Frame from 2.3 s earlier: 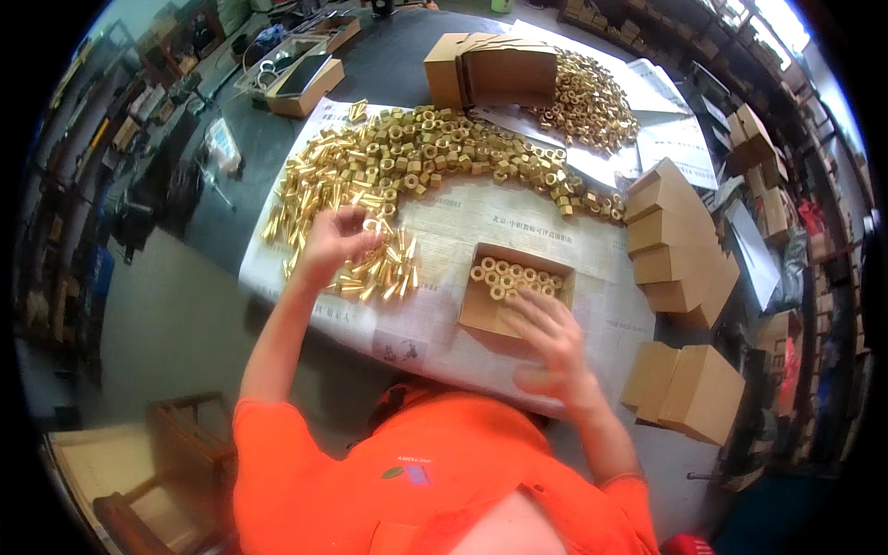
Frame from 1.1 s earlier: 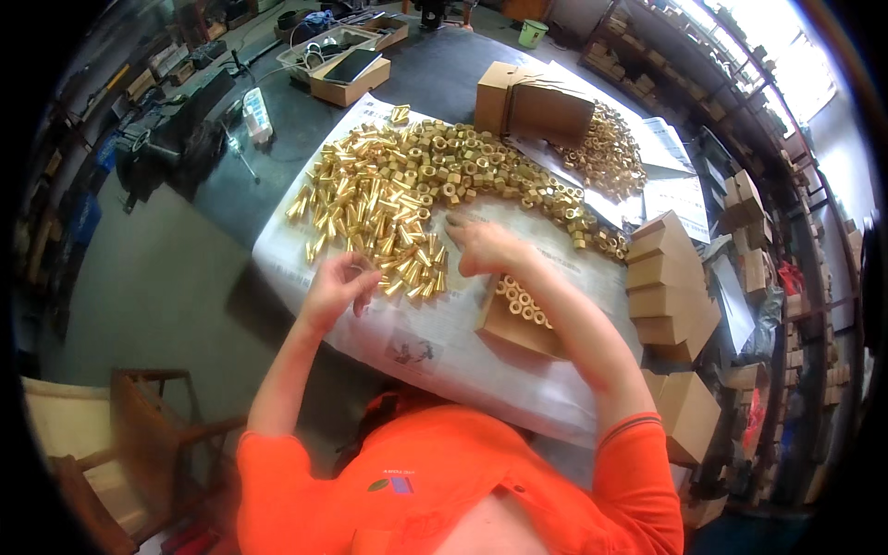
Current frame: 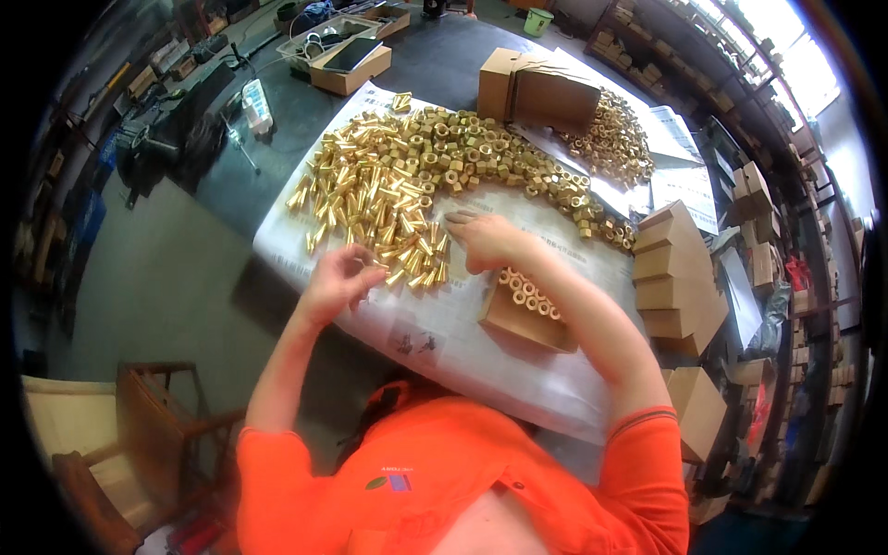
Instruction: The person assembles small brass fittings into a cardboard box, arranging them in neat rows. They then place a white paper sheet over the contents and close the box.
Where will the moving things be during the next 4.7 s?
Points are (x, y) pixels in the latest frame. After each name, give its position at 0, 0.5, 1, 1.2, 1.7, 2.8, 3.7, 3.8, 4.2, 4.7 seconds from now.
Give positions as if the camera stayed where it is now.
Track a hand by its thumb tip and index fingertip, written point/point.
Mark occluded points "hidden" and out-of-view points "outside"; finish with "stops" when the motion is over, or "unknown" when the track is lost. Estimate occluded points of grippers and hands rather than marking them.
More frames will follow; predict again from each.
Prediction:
left hand: (381, 271)/(373, 268) (386, 268)/(380, 265) (380, 268)/(374, 266) (388, 268)/(384, 266) (414, 287)/(414, 286) (498, 290)/(494, 276) (490, 296)/(483, 291) (489, 297)/(483, 292) (488, 299)/(483, 293) (506, 262)/(501, 253)
right hand: (479, 257)/(451, 221) (466, 326)/(465, 310) (492, 278)/(475, 253) (468, 364)/(457, 349) (441, 393)/(420, 347) (609, 329)/(602, 301) (585, 294)/(579, 278) stops

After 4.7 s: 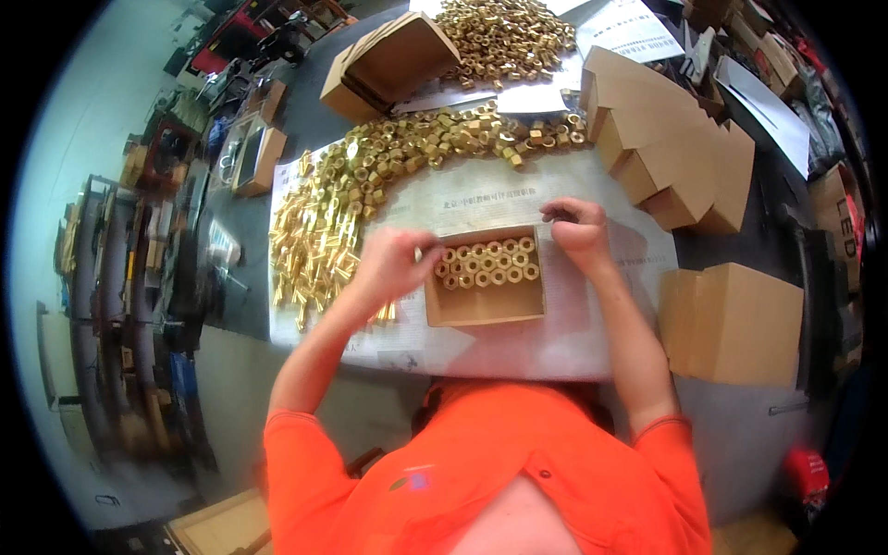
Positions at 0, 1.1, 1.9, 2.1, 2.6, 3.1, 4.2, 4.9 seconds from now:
brass hex nut: hidden (511, 156) (442, 295) stops
brass hex nut: hidden hidden hidden hidden hidden (423, 163) hidden (459, 294)
left hand: (439, 253)/(433, 246) (513, 181)/(506, 172) (444, 304)/(440, 300) (445, 302)/(436, 307) (438, 303)/(432, 307) (431, 174)/(425, 163) (451, 307)/(448, 301) (461, 277)/(455, 272)

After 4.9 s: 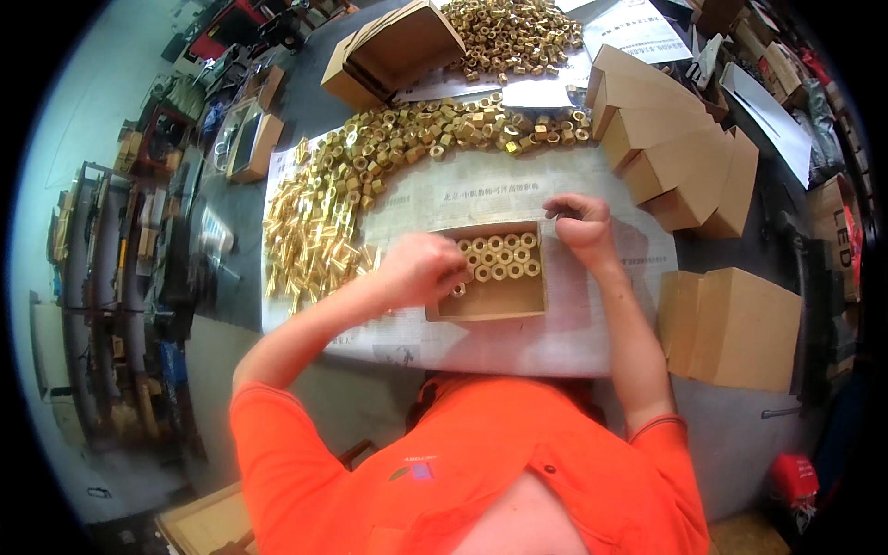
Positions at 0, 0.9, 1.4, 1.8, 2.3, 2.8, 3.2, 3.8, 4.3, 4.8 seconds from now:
brass hex nut: hidden hidden hidden hidden hidden (448, 174) (449, 171) (495, 290) stops
left hand: (459, 271)/(454, 267) (462, 300)/(471, 297) (468, 298)/(466, 288) (470, 299)/(467, 289) (452, 173)/(440, 164) (454, 175)/(450, 176) (454, 177)/(445, 170) (485, 300)/(488, 294) (487, 298)/(479, 292) (485, 275)/(484, 261)

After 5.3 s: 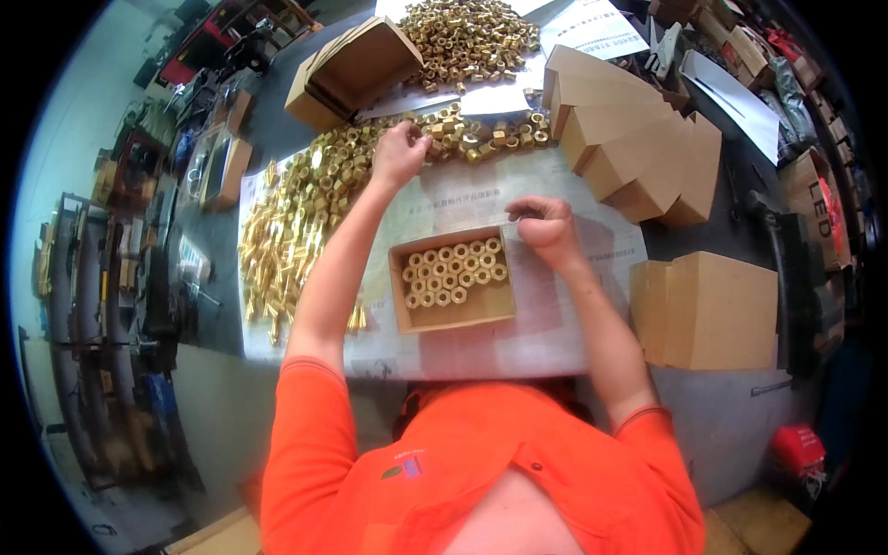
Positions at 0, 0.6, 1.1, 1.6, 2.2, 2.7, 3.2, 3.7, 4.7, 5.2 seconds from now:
brass hex nut: (418, 133) (457, 211) hidden hidden (475, 291) stops
brass hex nut: hidden hidden hidden hidden hidden (433, 158) (493, 296) (493, 293) stops
brass hex nut: hidden hidden hidden hidden hidden hidden hidden hidden (458, 136) (430, 186)
left hand: (430, 139)/(421, 141) (455, 223)/(454, 217) (469, 304)/(468, 295) (473, 300)/(466, 292) (444, 190)/(442, 182) (436, 169)/(432, 151) (490, 306)/(495, 287) (490, 296)/(484, 276) (455, 146)/(451, 133) (434, 191)/(424, 186)

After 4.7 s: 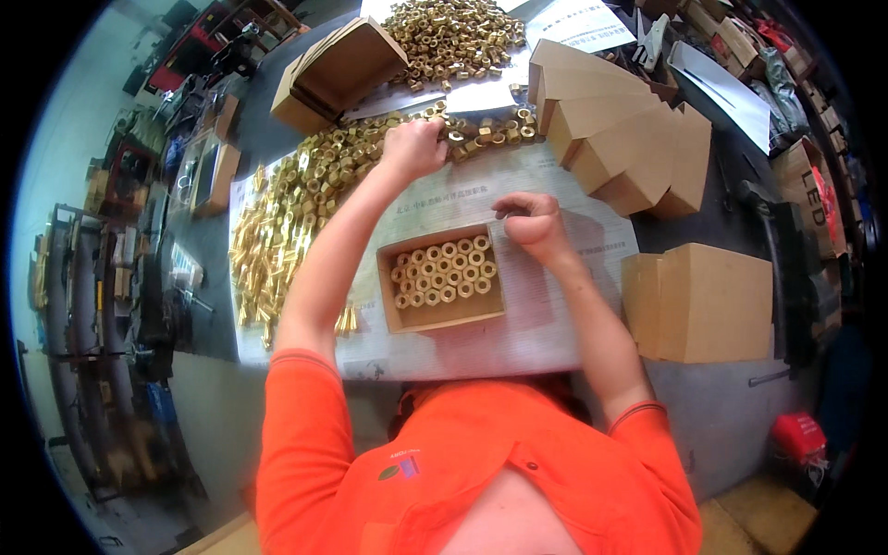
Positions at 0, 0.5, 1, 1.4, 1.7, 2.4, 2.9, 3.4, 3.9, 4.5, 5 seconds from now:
brass hex nut: (444, 135) (416, 186) (431, 222) (449, 244) (463, 261) (492, 298) stops
brass hex nut: hidden hidden hidden hidden hidden (429, 151) (472, 304) stops
brass hex nut: hidden hidden hidden hidden hidden hidden hidden hidden hidden (413, 155) (424, 191)
left hand: (441, 144)/(436, 132) (421, 190)/(411, 185) (426, 235)/(425, 227) (473, 310)/(486, 302) (471, 305)/(477, 297) (431, 160)/(424, 155) (449, 313)/(463, 303) (456, 309)/(473, 301) (426, 182)/(425, 174) (418, 164)/(411, 157) (420, 198)/(423, 195)

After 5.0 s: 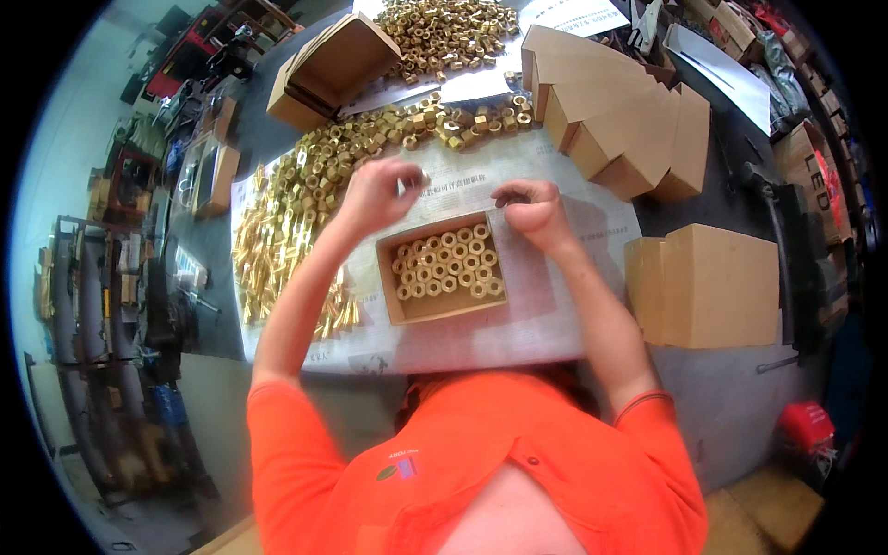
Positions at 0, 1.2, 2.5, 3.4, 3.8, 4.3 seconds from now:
brass hex nut: (423, 182) (464, 295) stops
brass hex nut: hidden hidden hidden (412, 120) (392, 170) (405, 207)
left hand: (419, 188)/(423, 185) (412, 167)/(412, 157) (432, 306)/(444, 301) (411, 131)/(409, 120) (399, 178)/(390, 170) (401, 219)/(401, 212)

